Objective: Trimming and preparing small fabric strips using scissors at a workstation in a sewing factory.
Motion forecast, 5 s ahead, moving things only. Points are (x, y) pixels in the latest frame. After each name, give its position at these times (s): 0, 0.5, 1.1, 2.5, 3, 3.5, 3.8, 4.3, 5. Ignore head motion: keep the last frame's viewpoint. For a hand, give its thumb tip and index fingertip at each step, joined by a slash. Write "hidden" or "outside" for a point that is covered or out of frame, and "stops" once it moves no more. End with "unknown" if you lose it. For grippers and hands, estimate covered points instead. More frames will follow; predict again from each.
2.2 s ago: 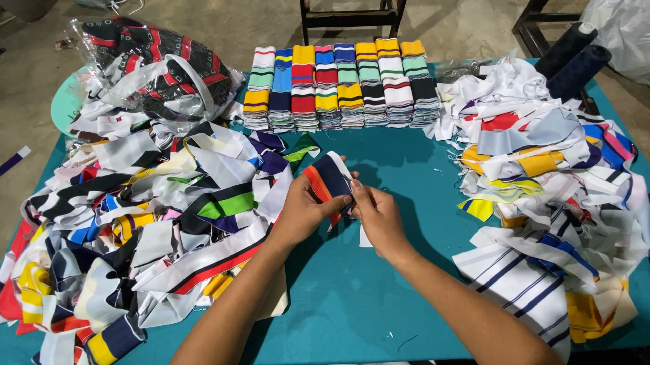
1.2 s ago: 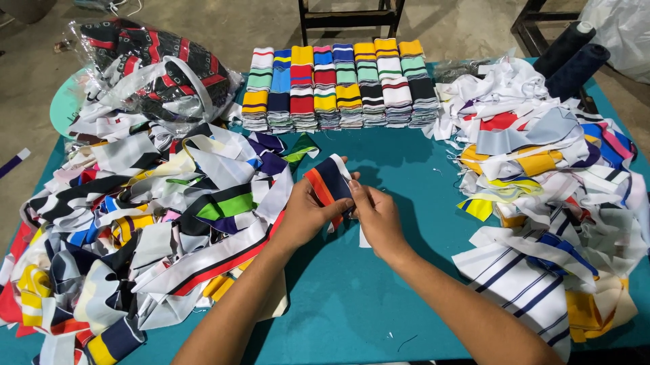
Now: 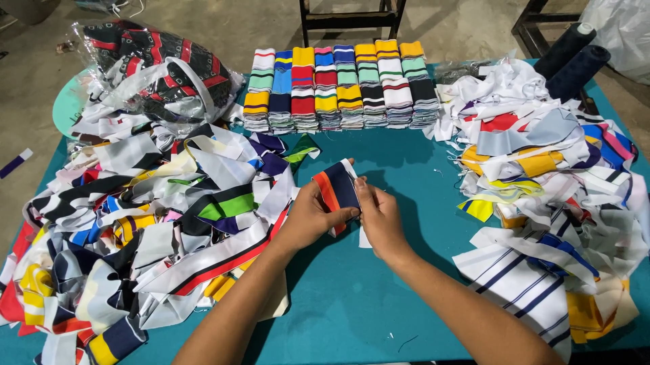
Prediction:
navy, orange and white striped fabric strip: (336, 189) (339, 190) (320, 182) (335, 148) (372, 192) (321, 185) (316, 188) (330, 189) (310, 184)
red and green thread snips: (354, 182) (357, 183) (368, 174) (451, 154) (400, 170) (374, 170) (377, 167) stops
left hand: (362, 213)/(356, 181) (355, 221)/(352, 192) (344, 202)/(328, 146) (265, 152)/(258, 156) (324, 177)/(328, 194) (312, 163)/(321, 169) (301, 158)/(322, 174) (339, 184)/(336, 189) (312, 169)/(308, 164)
right hand: (358, 180)/(361, 213) (361, 179)/(360, 211) (371, 171)/(364, 196) (432, 179)/(421, 166) (376, 184)/(391, 180) (388, 178)/(384, 158) (399, 180)/(382, 190) (346, 200)/(347, 201) (390, 180)/(393, 168)

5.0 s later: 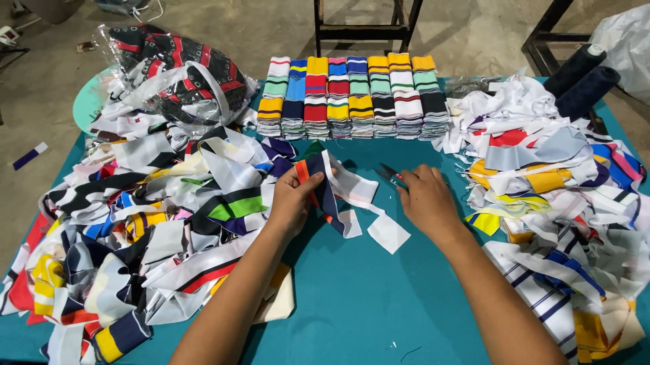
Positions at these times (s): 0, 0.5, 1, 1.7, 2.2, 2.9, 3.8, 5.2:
navy, orange and white striped fabric strip: (323, 188) (325, 184) (331, 184) (332, 186) (332, 185) (334, 184) (335, 183) (340, 199)
red and green thread snips: (394, 177) (382, 204) (359, 196) (357, 194) (359, 194) stops
left hand: (326, 173)/(322, 169) (331, 184)/(321, 161) (349, 195)/(334, 171) (344, 188)/(331, 177) (345, 188)/(332, 175) (349, 190)/(335, 179) (351, 192)/(331, 169) (338, 180)/(332, 189)
right hand: (401, 188)/(404, 176) (380, 192)/(363, 188) (365, 194)/(358, 218) (366, 194)/(359, 220) stops

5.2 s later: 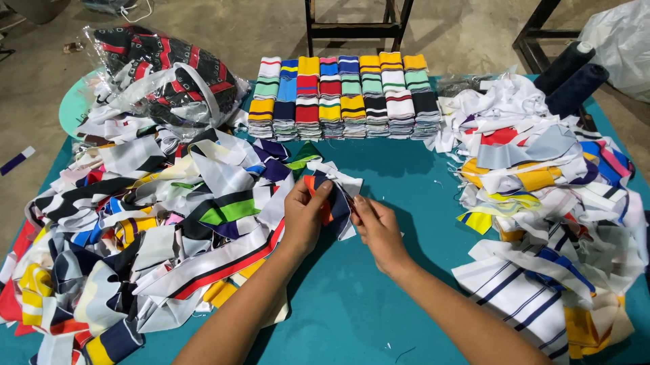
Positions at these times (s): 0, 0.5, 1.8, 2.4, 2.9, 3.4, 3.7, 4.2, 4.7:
navy, orange and white striped fabric strip: (330, 201) (327, 198) (323, 193) (324, 180) (321, 178) (327, 178) stops
red and green thread snips: (350, 200) (354, 197) (348, 190) (350, 190) (360, 183) (354, 187) (355, 187) (353, 188) (359, 188)
left hand: (328, 181)/(322, 191) (323, 184)/(322, 175) (315, 170)/(316, 173) (343, 183)/(330, 167) (338, 177)/(326, 162) (350, 186)/(339, 170) (349, 190)/(337, 176) (356, 184)/(342, 173) (362, 187)/(349, 179)
right hand: (355, 194)/(351, 225) (361, 191)/(353, 209) (358, 185)/(354, 215) (359, 182)/(367, 225) (370, 184)/(358, 214) (359, 181)/(355, 219) (362, 186)/(353, 211) stops

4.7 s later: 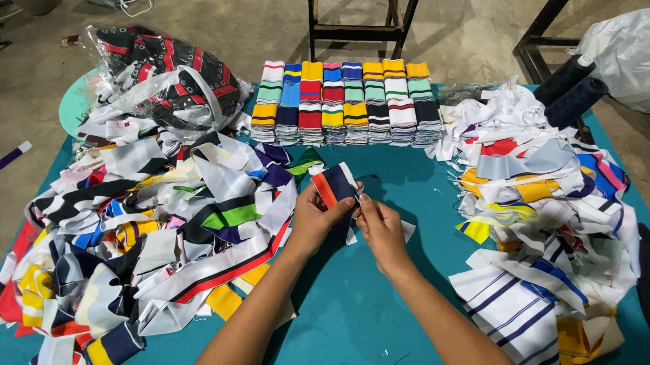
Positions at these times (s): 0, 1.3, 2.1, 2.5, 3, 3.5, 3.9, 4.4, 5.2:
left hand: (363, 197)/(350, 188) (356, 201)/(346, 183) (364, 204)/(353, 189) (363, 200)/(350, 185) (360, 206)/(349, 190) (358, 206)/(348, 188) (362, 210)/(352, 192) (363, 214)/(352, 196) (365, 218)/(354, 195)

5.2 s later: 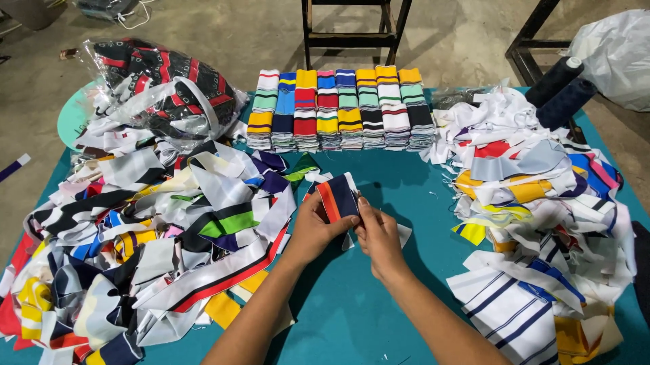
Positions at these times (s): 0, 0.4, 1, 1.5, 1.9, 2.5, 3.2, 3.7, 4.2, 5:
navy, orange and white striped fabric strip: (337, 199) (338, 199) (341, 201) (343, 202) (342, 202) (345, 204) (336, 196) (349, 206) (349, 208) (341, 205)
red and green thread snips: (360, 199) (359, 200) (363, 200) (364, 199) (363, 198) (365, 201) (359, 201) hidden hidden (397, 191)
left hand: (359, 221)/(347, 200) (360, 221)/(348, 199) (363, 224)/(353, 201) (364, 227)/(355, 206) (363, 223)/(353, 204) (364, 227)/(355, 205) (358, 221)/(347, 194) (367, 234)/(360, 206) (365, 237)/(360, 211) (365, 240)/(357, 196)
right hand: (361, 200)/(353, 227) (361, 199)/(357, 227) (360, 196)/(362, 228) (361, 194)/(361, 226) (362, 194)/(364, 224) (363, 196)/(369, 228) (363, 198)/(361, 225) (367, 194)/(368, 226) (366, 194)/(371, 227) (372, 188)/(377, 184)

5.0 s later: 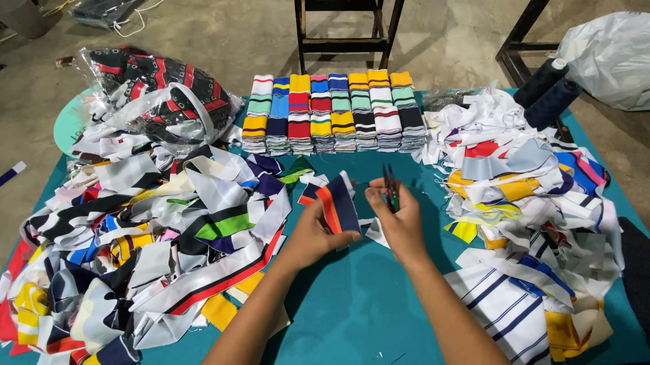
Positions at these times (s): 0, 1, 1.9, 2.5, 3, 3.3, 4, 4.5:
navy, orange and white striped fabric strip: (337, 205) (340, 191) (354, 225) (329, 204) (334, 201) stops
red and green thread snips: (391, 190) (435, 189) (372, 204) (362, 202) (352, 201) (354, 199) stops
left hand: (361, 239)/(353, 196) (273, 169)/(274, 162) (351, 210)/(347, 225) (334, 192)/(328, 187) (351, 204)/(342, 191) (349, 205)/(340, 195) (350, 204)/(340, 195) (355, 207)/(344, 198)
right hand: (367, 188)/(372, 184) (420, 218)/(408, 205) (355, 221)/(358, 227) (369, 197)/(358, 222) (359, 198)/(353, 229) (359, 197)/(354, 225) stops

